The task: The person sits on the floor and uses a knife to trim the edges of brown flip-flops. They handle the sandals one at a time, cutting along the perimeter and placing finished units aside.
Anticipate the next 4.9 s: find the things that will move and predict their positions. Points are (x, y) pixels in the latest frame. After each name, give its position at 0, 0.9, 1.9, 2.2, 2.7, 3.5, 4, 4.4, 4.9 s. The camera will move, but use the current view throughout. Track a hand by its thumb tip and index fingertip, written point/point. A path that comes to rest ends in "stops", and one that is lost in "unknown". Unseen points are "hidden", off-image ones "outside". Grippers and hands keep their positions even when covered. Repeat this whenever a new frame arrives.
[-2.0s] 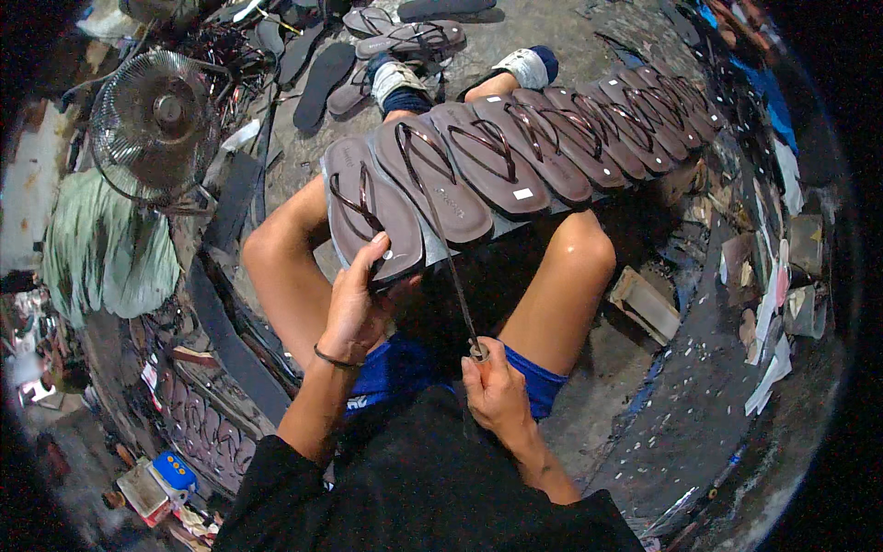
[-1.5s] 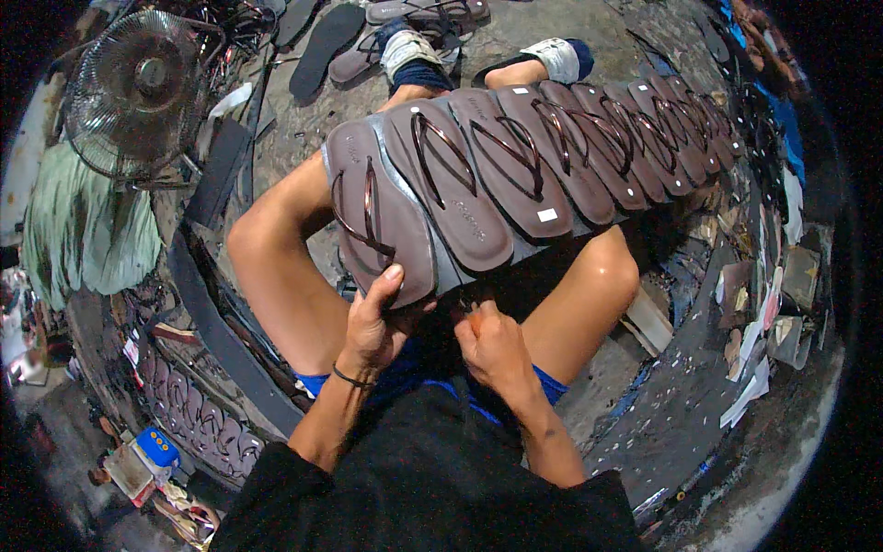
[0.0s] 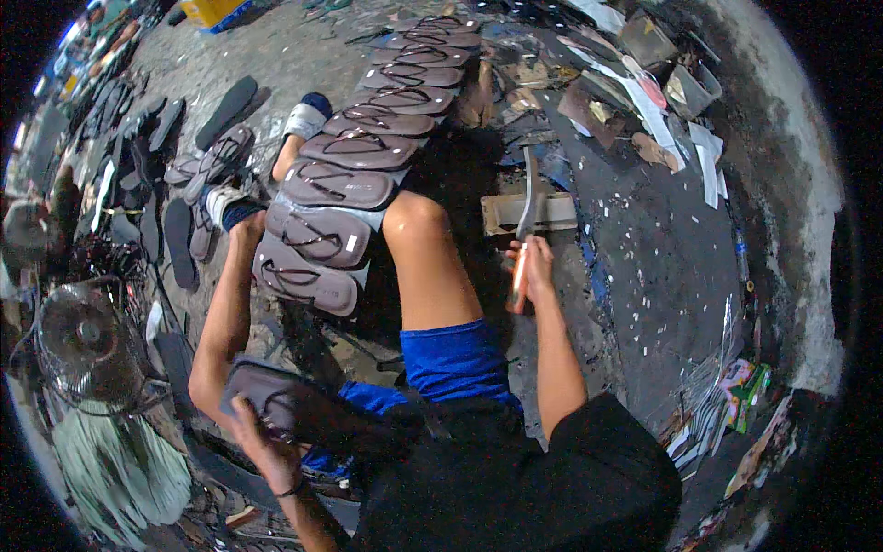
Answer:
long knife with orange handle: (527, 228) (520, 318) (293, 380) (267, 328) (370, 415) (248, 386) (289, 346) (382, 370) (338, 382)
brown flip-flop: (304, 411) (284, 393) (298, 432) (273, 417) (291, 444) (306, 427) (270, 404) (272, 358) (293, 392)
left hand: (237, 406)/(238, 388) (199, 373)/(214, 362) (243, 395)/(233, 378) (232, 391)/(221, 363) (280, 432)/(260, 396) (319, 430)/(299, 383) (256, 422)/(286, 381) (274, 375)/(282, 361) (316, 424)/(315, 410)
right hand: (531, 232)/(523, 236) (517, 312)/(521, 288) (362, 400)/(345, 376) (304, 352)/(292, 328) (446, 407)/(422, 385) (313, 386)/(293, 359) (367, 386)/(339, 366) (448, 402)/(444, 382) (375, 397)/(372, 379)

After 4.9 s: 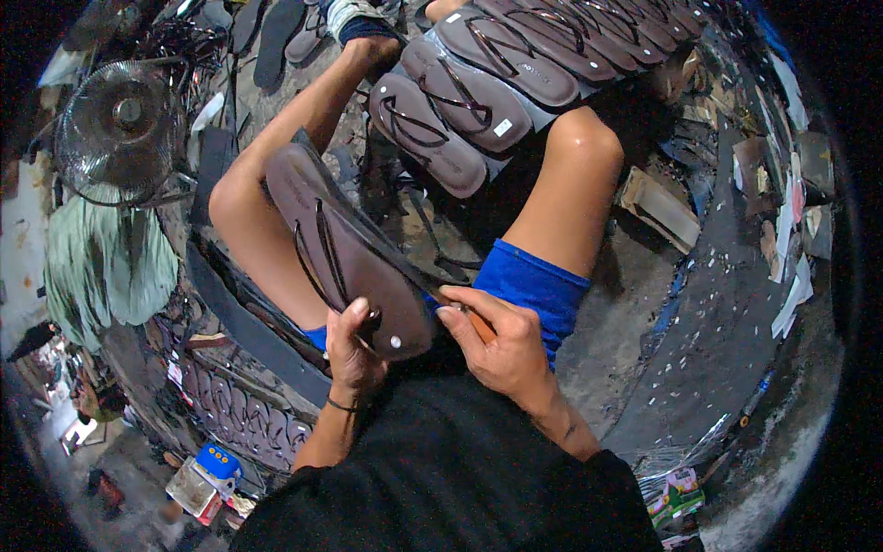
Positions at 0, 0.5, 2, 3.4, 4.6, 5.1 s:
long knife with orange handle: (414, 273) (382, 276) (377, 273) (519, 206) (396, 284) (350, 203)
brown flip-flop: (345, 251) (339, 256) (308, 317) (335, 194) (336, 263) (336, 270)
dark rubber trim strip: hidden hidden hidden hidden (374, 243) (430, 258)
left hand: (355, 302)/(358, 281) (335, 297)/(350, 282) (263, 238)/(279, 218) (367, 196)/(381, 171) (346, 282)/(382, 283) (354, 300)/(390, 299)
right hand: (448, 313)/(456, 290) (445, 327)/(447, 302) (451, 312)/(457, 280) (552, 295)/(558, 268) (451, 339)/(450, 309) (379, 232)/(381, 220)

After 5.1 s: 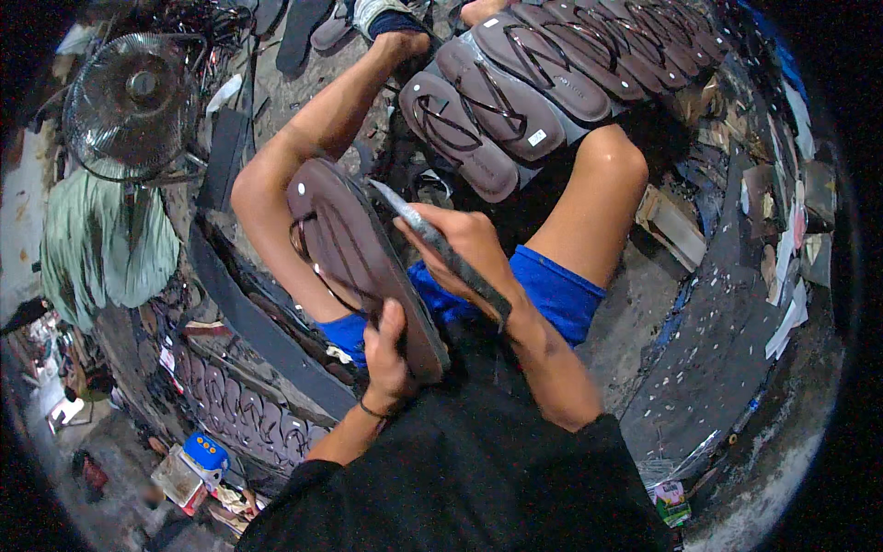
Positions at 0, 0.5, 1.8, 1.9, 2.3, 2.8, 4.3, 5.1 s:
long knife with orange handle: (379, 197) (449, 114) (424, 296) (416, 278) (540, 110) (503, 47) hidden (471, 202)
brown flip-flop: (362, 265) (369, 249) (374, 310) (378, 312) (319, 165) outside stops
sheet of joined brown flip-flops: (559, 76) (559, 76) (559, 76) (559, 76) (559, 76) (559, 76) (532, 63) (531, 65)
dark rubber trim strip: (453, 259) (505, 139) (505, 139) (505, 139) (505, 139) hidden hidden hidden
left hand: (378, 297)/(414, 298) (407, 284)/(419, 281) (297, 215)/(311, 196) (315, 219)/(319, 196) (214, 115)/(252, 84) (471, 151)/(486, 163) (430, 179)/(425, 162) (374, 137)/(401, 144)
right hand: (408, 229)/(409, 217) (432, 169)/(408, 197) (492, 354)/(498, 323) (488, 340)/(495, 306) (552, 194)/(532, 182) (502, 113)/(519, 102) (412, 112)/(420, 95) (489, 294)/(502, 265)

